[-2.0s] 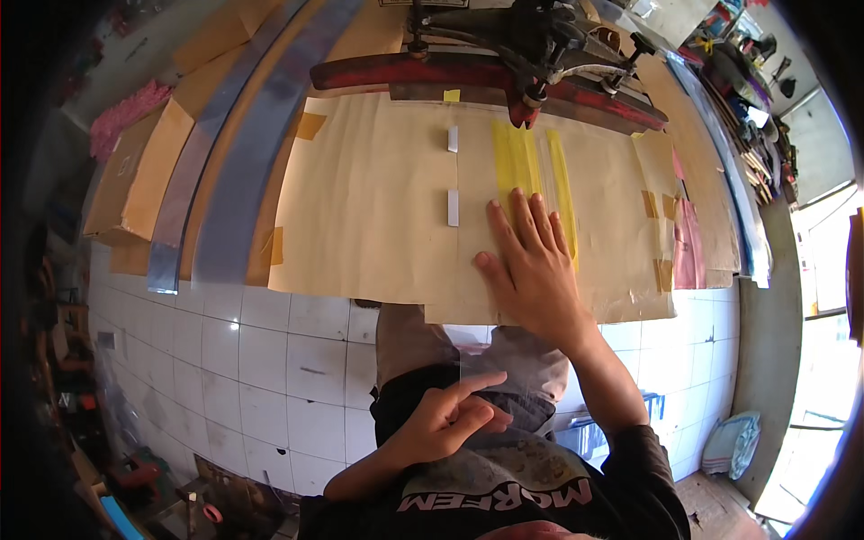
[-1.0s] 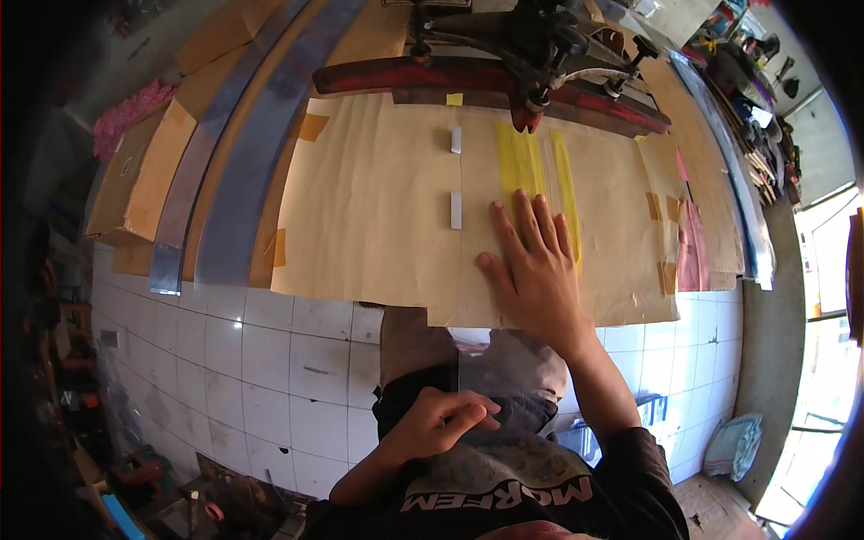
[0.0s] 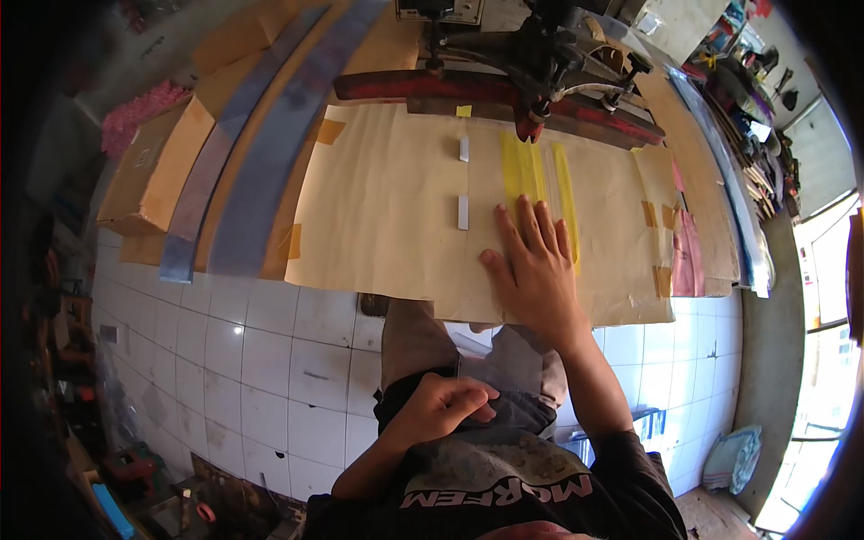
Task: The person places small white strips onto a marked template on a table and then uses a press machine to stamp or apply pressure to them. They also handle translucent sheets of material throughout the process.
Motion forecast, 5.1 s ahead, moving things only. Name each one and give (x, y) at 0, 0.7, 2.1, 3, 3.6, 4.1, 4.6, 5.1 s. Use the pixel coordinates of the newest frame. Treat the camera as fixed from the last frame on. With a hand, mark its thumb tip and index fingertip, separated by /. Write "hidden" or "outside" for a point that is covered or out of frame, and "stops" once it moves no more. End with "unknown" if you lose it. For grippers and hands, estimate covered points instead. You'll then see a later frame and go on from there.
clear plastic sheet: (508, 308) (508, 309) (501, 245) (492, 251) (490, 254) (497, 251) stops
left hand: (483, 395)/(492, 395) (481, 393)/(492, 392) (470, 360)/(472, 345) (457, 320)/(451, 302) (459, 322)/(453, 303) (462, 325)/(456, 305) stops

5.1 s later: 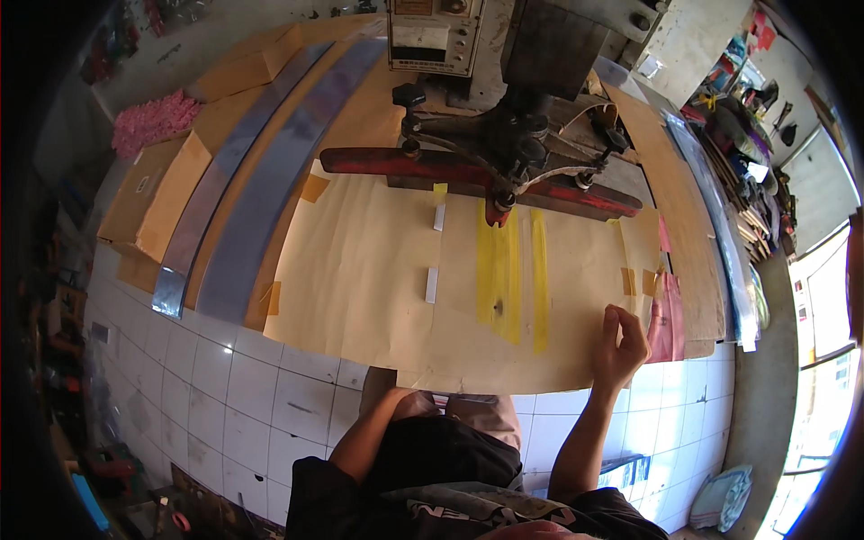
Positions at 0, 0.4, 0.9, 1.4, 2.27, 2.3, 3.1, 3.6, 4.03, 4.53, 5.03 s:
clear plastic sheet: (478, 302) (479, 303) (480, 304) (479, 299) (481, 291) (481, 292) (475, 371) (471, 359) stops
left hand: (441, 383)/(436, 361) (441, 383)/(435, 361) (442, 383)/(436, 360) (440, 383)/(433, 359) (431, 380)/(425, 355) (430, 379)/(424, 355) (494, 473)/(495, 474) (457, 439)/(469, 443) (448, 440)/(462, 445) (447, 439)/(462, 444) (440, 431)/(455, 442)
right hand: (612, 309)/(613, 306) (619, 314)/(619, 310) (620, 315)/(619, 313) (620, 314)/(618, 311) (604, 314)/(606, 306) (597, 315)/(601, 305) (486, 347)/(491, 300) (459, 301)/(472, 254) (458, 295)/(470, 248) unknown

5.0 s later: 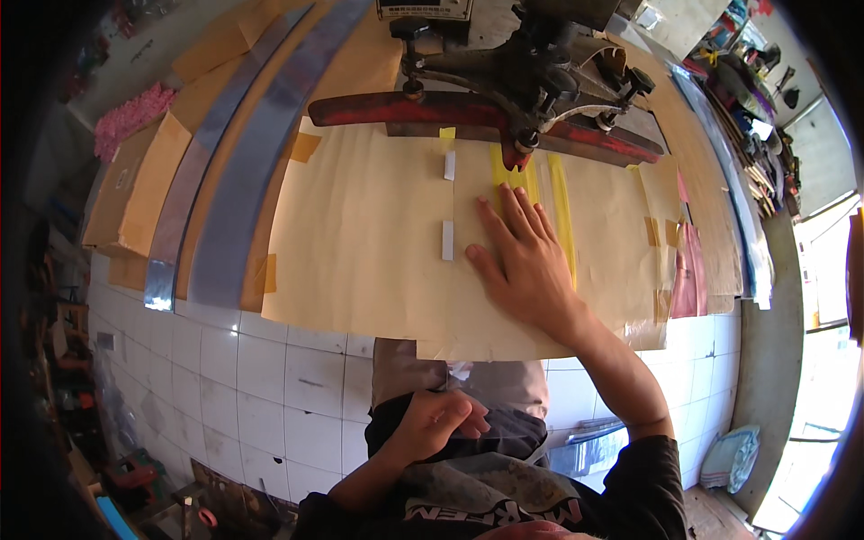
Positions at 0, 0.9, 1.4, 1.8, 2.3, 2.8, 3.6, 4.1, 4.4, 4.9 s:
clear plastic sheet: (494, 316) (489, 316) (492, 317) (489, 302) (491, 288) (490, 287) (491, 289) (505, 361) (549, 324) (575, 125)
left hand: (465, 401)/(481, 412) (455, 395)/(472, 409) (454, 392)/(471, 408) (458, 400)/(466, 404) (478, 414)/(476, 406) (478, 416)/(475, 408) (480, 406)/(478, 400) (508, 407)/(514, 413) (495, 454)/(499, 451) (472, 402)/(474, 399)

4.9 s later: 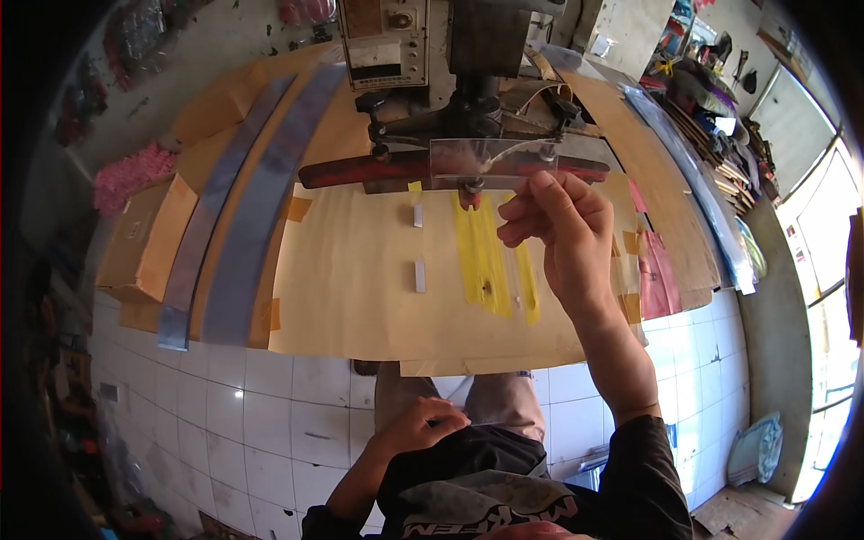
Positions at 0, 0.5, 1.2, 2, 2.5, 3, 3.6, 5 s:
clear plastic sheet: hidden hidden hidden (477, 387) (473, 358) (471, 354) (468, 346) (465, 320)
left hand: (463, 424)/(466, 421) (455, 390)/(459, 387) (414, 429)/(413, 435) (466, 441)/(426, 374) (462, 418)/(460, 407) (450, 417)/(455, 405) (452, 407)/(459, 397) (453, 421)/(456, 425)
right hand: (538, 173)/(515, 188) (789, 292)/(806, 288) (536, 378)/(521, 366) (515, 333)/(511, 314) (495, 298)/(511, 261) unknown

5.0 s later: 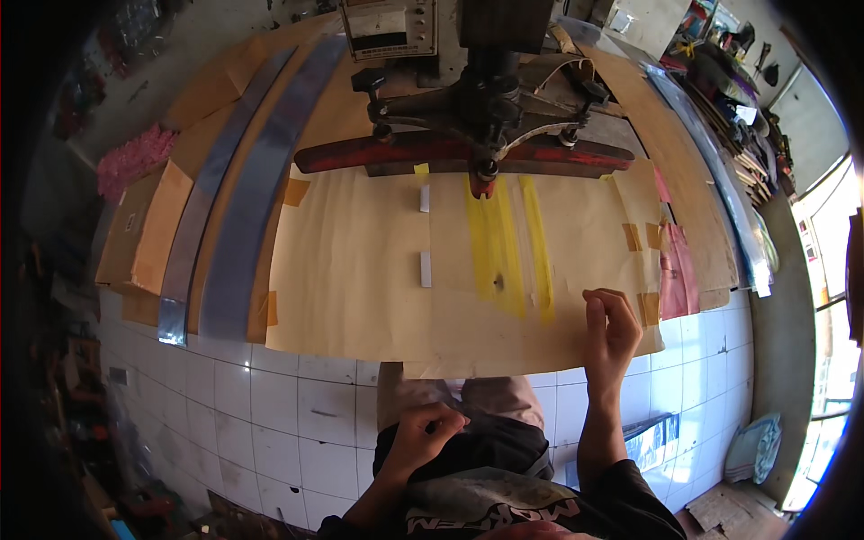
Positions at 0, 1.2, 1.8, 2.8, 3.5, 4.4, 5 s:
clear plastic sheet: (475, 310) (478, 307) (486, 332) (480, 324) stops
left hand: (459, 417)/(462, 421) (469, 420)/(467, 417) (509, 397)/(519, 395) (457, 405)/(476, 397) (456, 407)/(471, 407) stops
right hand: (591, 300)/(587, 293) (574, 308)/(572, 301) (486, 306)/(488, 261) unknown

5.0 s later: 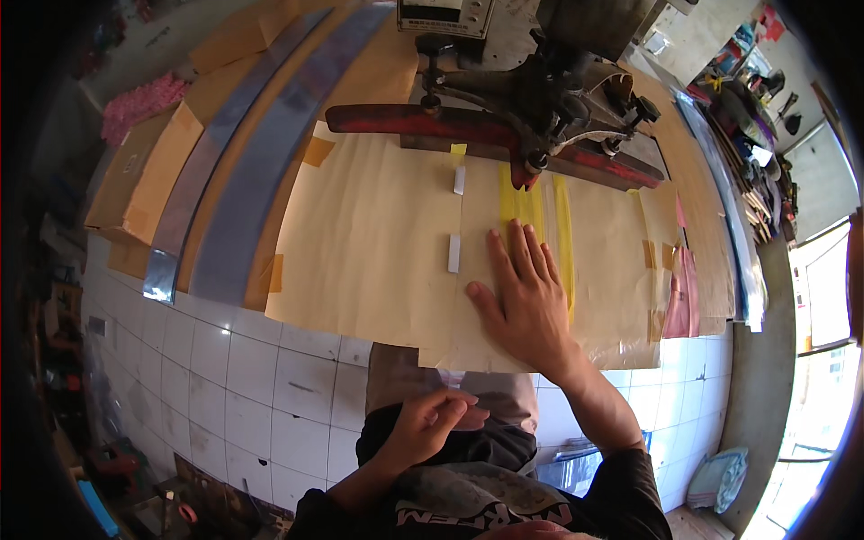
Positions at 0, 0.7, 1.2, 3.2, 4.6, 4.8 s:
clear plastic sheet: (495, 317) (494, 318) (494, 319) (492, 320) (476, 281) (476, 281)
left hand: (461, 401)/(473, 401) (457, 399)/(471, 401) (454, 398)/(465, 401) (454, 394)/(466, 398) (431, 380)/(431, 370) (432, 381)/(431, 369)

